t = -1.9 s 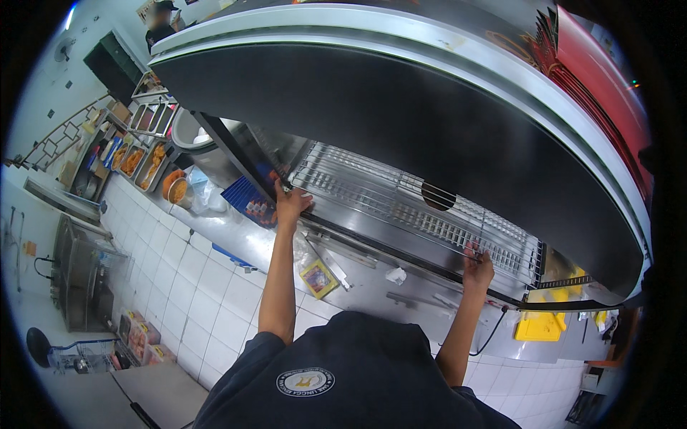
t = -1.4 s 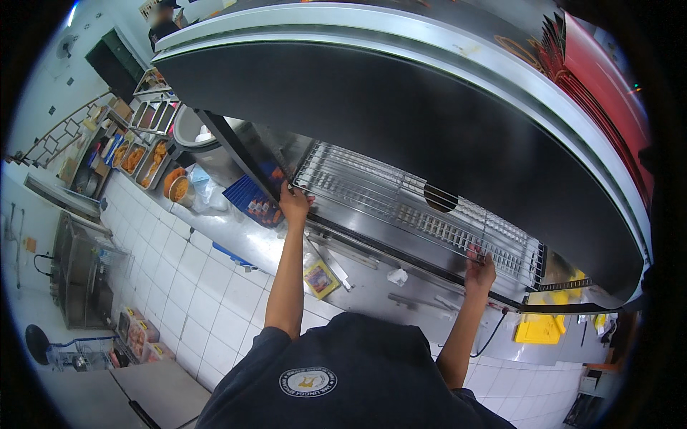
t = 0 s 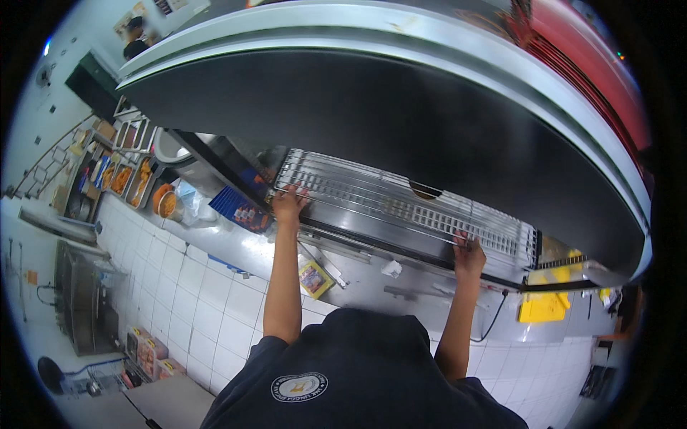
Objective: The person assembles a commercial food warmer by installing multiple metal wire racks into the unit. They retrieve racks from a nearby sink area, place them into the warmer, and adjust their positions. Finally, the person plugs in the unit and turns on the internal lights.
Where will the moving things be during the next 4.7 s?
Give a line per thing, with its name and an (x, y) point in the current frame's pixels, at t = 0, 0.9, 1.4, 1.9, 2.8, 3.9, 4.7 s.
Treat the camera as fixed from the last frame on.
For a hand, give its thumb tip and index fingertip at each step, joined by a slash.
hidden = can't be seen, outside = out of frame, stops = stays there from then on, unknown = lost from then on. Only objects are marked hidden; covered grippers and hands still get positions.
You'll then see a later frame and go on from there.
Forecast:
metal wire rack: hidden hidden hidden hidden (85, 289) (71, 275) (67, 280)
metal wire rack: hidden hidden hidden hidden (82, 290) (71, 279) (76, 290)
left hand: (292, 186)/(290, 186) (374, 323)/(368, 300) (225, 349)/(244, 329) (187, 344)/(175, 329) (168, 354)/(173, 355) (83, 274)/(86, 274) (89, 291)/(91, 290)
right hand: (478, 237)/(470, 234) (367, 309)/(341, 308) (241, 360)/(236, 336) (178, 335)/(181, 344) (137, 298)/(141, 295) (84, 268)/(84, 266) (83, 271)/(83, 269)

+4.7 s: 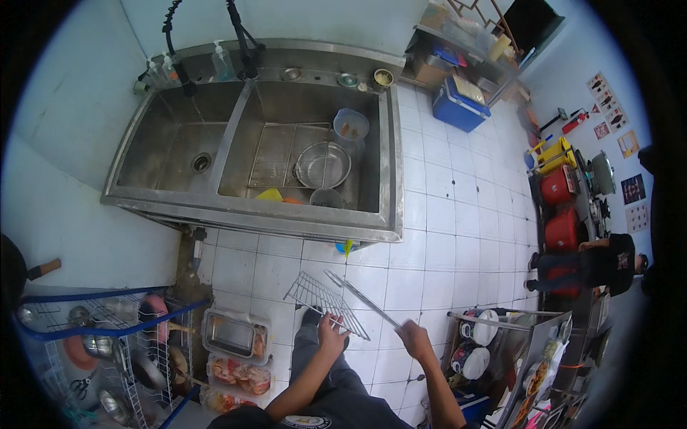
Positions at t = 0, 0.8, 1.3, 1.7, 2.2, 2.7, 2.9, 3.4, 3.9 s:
metal wire rack: (363, 299) (401, 396) (380, 407) (369, 401) (380, 401) (381, 397) (381, 396) (381, 392) (385, 384)
metal wire rack: (325, 305) (368, 250) (369, 253) (374, 263) (374, 265) (375, 259) (378, 258) (378, 253) (380, 251)
left hand: (328, 312)/(332, 314) (376, 254)/(369, 244) (373, 246)/(367, 237) (362, 246)/(364, 244) (356, 244)/(362, 241) (359, 246)/(357, 238) (360, 245)/(358, 236) (359, 240)/(356, 232) (359, 239)/(361, 233)
right hand: (397, 330)/(406, 333) (407, 423)/outside outside outside outside unknown

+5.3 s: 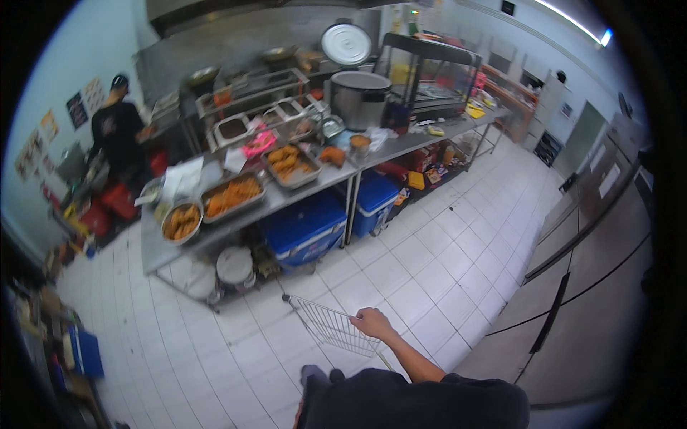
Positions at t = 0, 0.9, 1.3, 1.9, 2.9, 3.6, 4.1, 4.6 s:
metal wire rack: (335, 325) (447, 175) (455, 160) (445, 153) (448, 174) (442, 177) stops
metal shelf bracket: hidden hidden (458, 108) (459, 107) (406, 84) (400, 88) stops
left hand: (302, 399)/(304, 402) (435, 180)/(433, 172) (450, 163)/(450, 159) (450, 158)/(449, 160) (458, 179)/(454, 180) (450, 179)/(446, 186) stops
right hand: (351, 318)/(360, 320) (462, 176)/(466, 186) (459, 152)/(462, 159) (452, 126)/(449, 124) (398, 85)/(397, 86) (391, 81)/(390, 83) stops

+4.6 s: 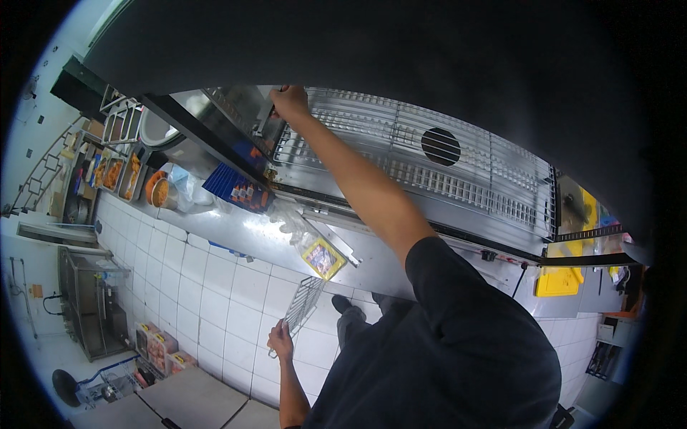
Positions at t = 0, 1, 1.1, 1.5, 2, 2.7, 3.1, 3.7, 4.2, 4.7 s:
metal shelf bracket: (478, 276) (478, 276) (478, 276) (478, 276) (479, 282) (458, 284) stops
metal shelf bracket: (334, 220) (334, 220) (334, 220) (334, 220) (334, 220) (334, 220) (340, 227) (368, 246) (378, 257) (374, 258)
left hand: (285, 324)/(282, 320) (283, 322)/(278, 319) (282, 321)/(277, 318) (279, 321)/(275, 316) (272, 315)/(269, 312) (264, 307)/(261, 304) (266, 309)/(263, 305) (273, 312)/(270, 307) stops
right hand: (271, 90)/(279, 90) (277, 99)/(288, 105) (280, 103)/(292, 109) (380, 279)/(381, 277) (455, 276)/(458, 268) (452, 282)/(454, 277) (374, 248)/(373, 238) (394, 266)/(395, 263) (396, 250)/(401, 246) (379, 239)/(381, 224)

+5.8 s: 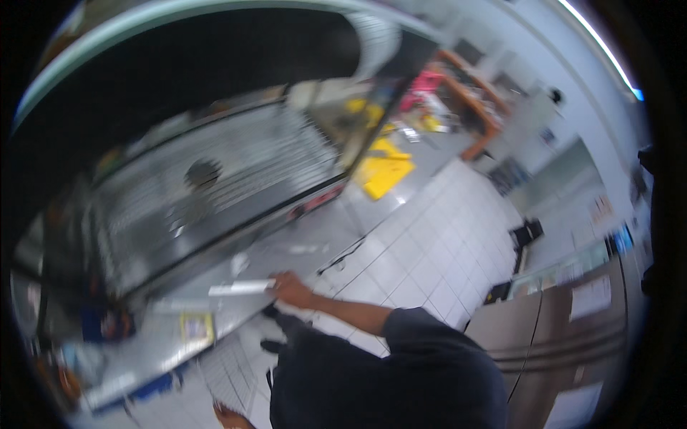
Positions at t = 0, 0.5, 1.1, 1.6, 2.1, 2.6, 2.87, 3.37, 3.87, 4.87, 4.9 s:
metal shelf bracket: (243, 287) (238, 281) (252, 281) (256, 280) (261, 274) (279, 258) (286, 251) (301, 248) (327, 244) (324, 131) (323, 131)
right hand: (278, 294)/(271, 289) (269, 284)/(258, 283) (285, 281)/(284, 273) (303, 271)/(299, 265) (295, 267)/(295, 262) (286, 242)/(287, 235) (296, 244)/(294, 235) (334, 256)/(332, 250) (356, 249)/(354, 247) (336, 143)/(337, 136) (336, 143)/(337, 136)

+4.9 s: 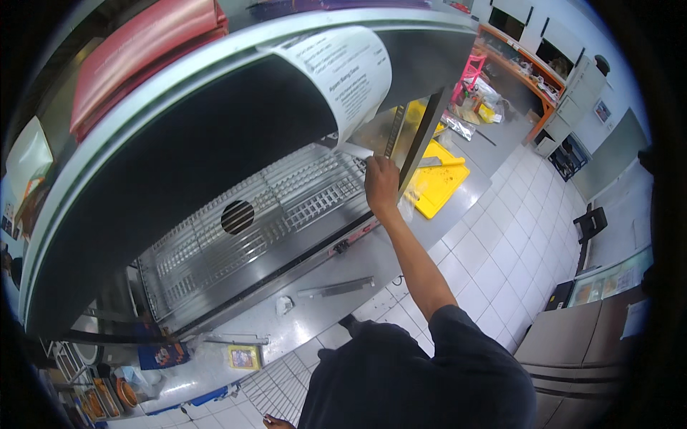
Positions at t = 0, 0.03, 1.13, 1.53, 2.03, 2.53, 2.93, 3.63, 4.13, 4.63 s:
metal wire rack: (279, 388) (277, 388) (273, 386) (274, 389) (276, 394) (277, 394) (272, 389) (271, 391) (281, 390) outside
metal shelf bracket: (354, 159) (354, 159) (358, 149) (351, 141) (352, 139) (353, 138) (353, 137) (355, 140) (351, 151) (351, 151)
left hand: (266, 415)/(263, 420) (266, 414)/(263, 420) (263, 410)/(262, 415) (266, 414)/(264, 419) (270, 413)/(270, 416) (272, 412)/(273, 415) (265, 416)/(264, 418) (263, 417)/(264, 419) (280, 415)/(280, 414) outside
right hand: (371, 169)/(370, 161) (371, 170)/(370, 161) (372, 149)/(373, 144) (373, 144)/(375, 138) (387, 140)/(393, 133) (384, 138)/(391, 133) (375, 148)/(376, 140) (372, 152)/(373, 145) (300, 341)/(297, 332) (311, 412)/(291, 400)

